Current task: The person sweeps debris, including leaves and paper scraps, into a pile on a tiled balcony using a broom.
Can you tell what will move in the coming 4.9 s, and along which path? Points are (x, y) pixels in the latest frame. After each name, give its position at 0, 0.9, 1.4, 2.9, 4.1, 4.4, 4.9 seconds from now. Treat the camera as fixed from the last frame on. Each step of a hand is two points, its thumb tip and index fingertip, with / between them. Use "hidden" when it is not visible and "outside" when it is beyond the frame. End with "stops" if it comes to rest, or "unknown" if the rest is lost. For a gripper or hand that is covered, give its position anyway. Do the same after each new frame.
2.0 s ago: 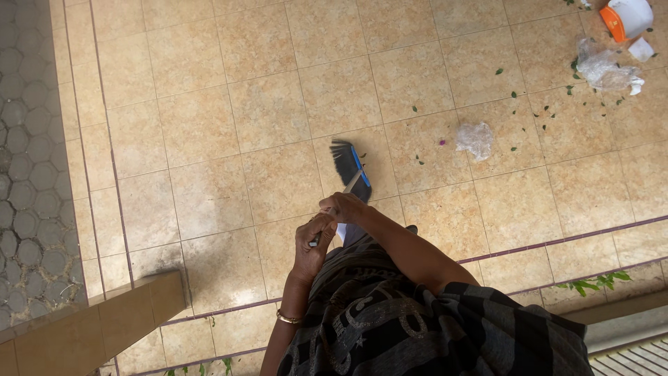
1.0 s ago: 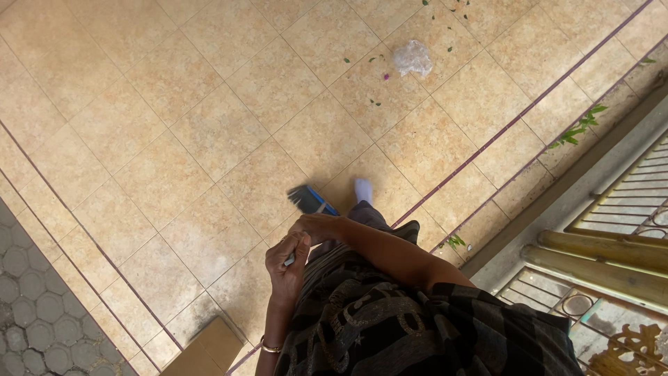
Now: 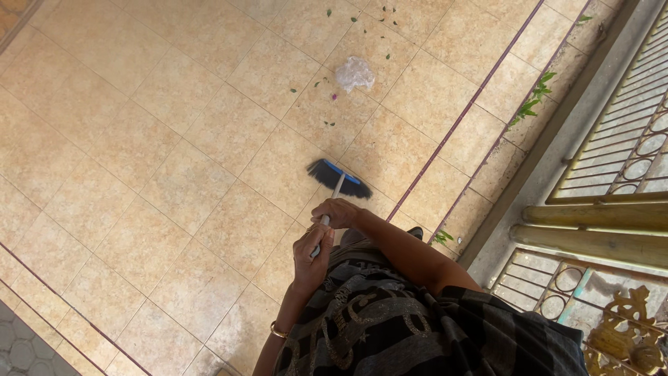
broom with blue head and black bristles: (339, 185) (384, 167) (375, 142) (283, 175) (315, 173) (347, 141) (252, 165)
scattered small green leaves: (371, 21) (371, 21) (371, 21) (371, 21) (371, 21) (385, 90) (414, 118)
left hand: (332, 229)/(329, 237) (381, 201)/(368, 216) (368, 223)/(352, 238) (331, 204)/(316, 214) (326, 203)/(311, 214) (298, 199)/(297, 203) (301, 199)/(286, 219)
right hand: (318, 227)/(326, 223) (354, 205)/(360, 199) (327, 195)/(343, 199) (277, 199)/(294, 201) (296, 201)/(304, 199) (298, 187)/(305, 184) (243, 204)/(267, 200)

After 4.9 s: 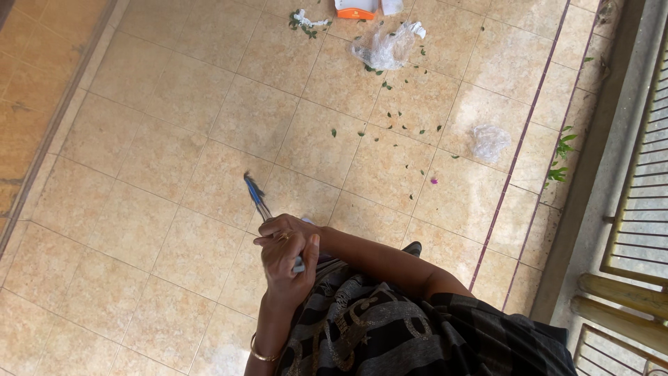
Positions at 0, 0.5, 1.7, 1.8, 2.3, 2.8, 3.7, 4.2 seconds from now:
broom with blue head and black bristles: (261, 205) (367, 178) (347, 173) (328, 176) (246, 197) (290, 165) (295, 109) (188, 80)
left hand: (314, 235)/(303, 258) (340, 222)/(338, 226) (299, 224)/(290, 238) (265, 232)/(261, 250) (299, 217)/(283, 230) (226, 218)/(217, 236) (265, 153)/(252, 163) (239, 131)/(217, 142)
right hand: (258, 242)/(281, 233) (332, 211)/(338, 209) (299, 206)/(309, 207) (275, 214)/(286, 212) (250, 220)/(271, 212) (243, 203)/(256, 204) (274, 158)/(279, 156) (198, 132)/(223, 131)

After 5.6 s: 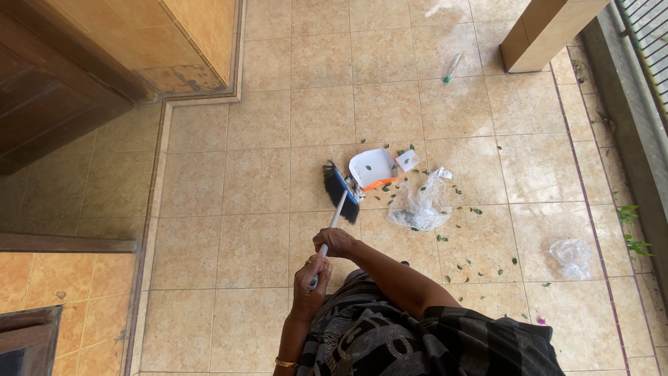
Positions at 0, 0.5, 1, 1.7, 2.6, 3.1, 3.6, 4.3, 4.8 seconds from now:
broom with blue head and black bristles: (340, 205) (242, 201) (280, 179) (210, 148) (207, 80) (253, 113) (204, 96) (225, 133) (189, 126)
white and orange paper food box: (374, 169) (358, 152) stops
crumpled white paper scrap: (356, 190) (338, 167) stops
left hand: (330, 265)/(325, 272) (248, 271)/(243, 281) (253, 210)/(254, 217) (225, 172)/(220, 188) (189, 108)/(190, 117) (220, 129)/(219, 134) (135, 113)/(139, 123) (162, 143)/(164, 153) (130, 133)/(136, 148)
right hand: (319, 253)/(323, 250) (234, 260)/(246, 254) (266, 219)/(274, 215) (212, 193)/(229, 189) (195, 136)/(208, 134) (238, 152)/(244, 150) (177, 148)/(191, 149) (209, 178)/(210, 174) (171, 174)/(174, 174)

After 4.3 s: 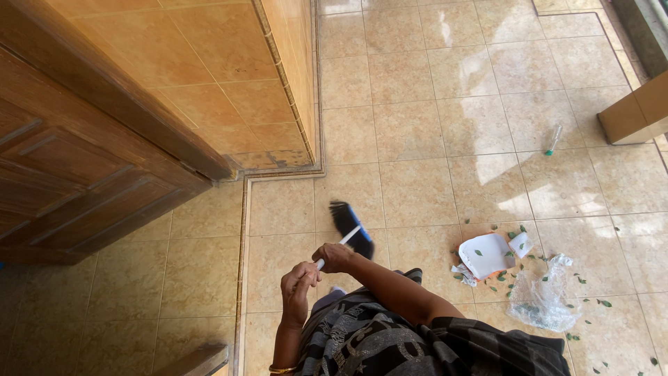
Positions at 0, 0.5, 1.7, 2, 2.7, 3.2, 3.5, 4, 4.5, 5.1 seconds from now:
broom with blue head and black bristles: (351, 235) (330, 245) (342, 312) (379, 306) (390, 326) (460, 310) (477, 319) (450, 353) (480, 347) (482, 370)
left hand: (309, 273)/(310, 283) (303, 294)/(307, 309) (399, 344)/(392, 368) (390, 336)/(385, 350) outside outside outside outside outside outside
right hand: (319, 271)/(319, 266) (296, 285)/(298, 284) (332, 345)/(342, 337) (357, 338)/(356, 334) (351, 364)/(353, 359) (415, 340)/(419, 337) (416, 367)/(423, 365) outside outside outside

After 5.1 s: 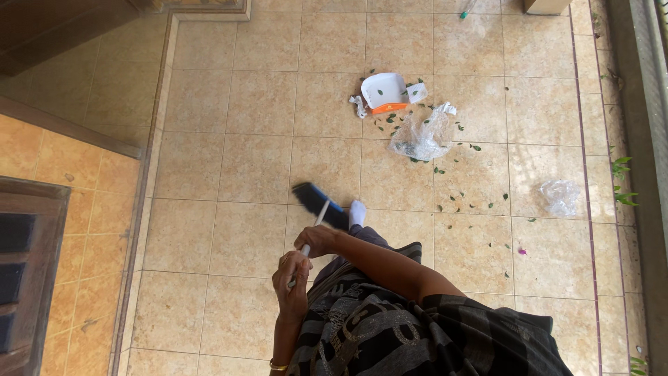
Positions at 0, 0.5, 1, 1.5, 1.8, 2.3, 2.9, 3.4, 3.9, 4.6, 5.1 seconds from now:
broom with blue head and black bristles: (323, 212) (351, 206) (403, 216) (427, 226) (405, 281) (411, 215) (400, 282) (436, 215) (418, 265) (415, 227) (398, 246)
left hand: (303, 260)/(305, 267) (329, 302)/(336, 312) (405, 256)/(404, 265) (447, 324)/(455, 338) (457, 300)/(458, 320) (439, 294)/(439, 301) (456, 288)/(455, 305) (439, 305)/(444, 321) (438, 287)/(437, 307) (452, 327)/(460, 340) (434, 288)/(432, 306)
right hand: (305, 256)/(309, 251) (314, 264)/(318, 261) (375, 253)/(380, 250) (387, 293)/(389, 289) (393, 324)/(394, 318) (392, 273)/(395, 268) (396, 315)/(398, 310) (395, 278)/(399, 275) (388, 307)/(379, 301) (387, 295)/(396, 292) (387, 287)/(390, 281)

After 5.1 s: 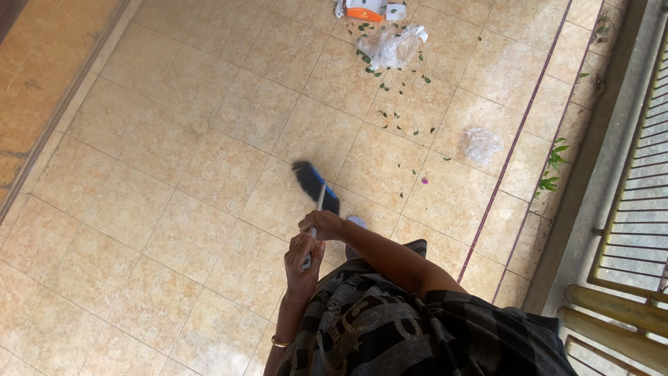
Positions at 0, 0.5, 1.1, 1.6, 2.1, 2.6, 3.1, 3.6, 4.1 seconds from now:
broom with blue head and black bristles: (322, 197) (306, 188) (372, 189) (301, 238) (361, 206) (296, 265) (344, 206) (317, 255) (374, 210)
left hand: (323, 241)/(313, 255) (324, 269)/(318, 283) (332, 254)/(333, 262) (329, 293)/(323, 312) (338, 285)/(341, 292) (315, 310)/(311, 335) (318, 283)/(317, 292) (320, 321)/(312, 346) (339, 287)/(339, 295)
right hand: (305, 236)/(310, 231) (285, 240)/(301, 235) (336, 233)/(341, 231) (286, 283)/(292, 277) (330, 257)/(336, 256) (281, 314)/(276, 304) (312, 255)/(316, 253) (293, 300)/(300, 291) (335, 255)/(339, 255)

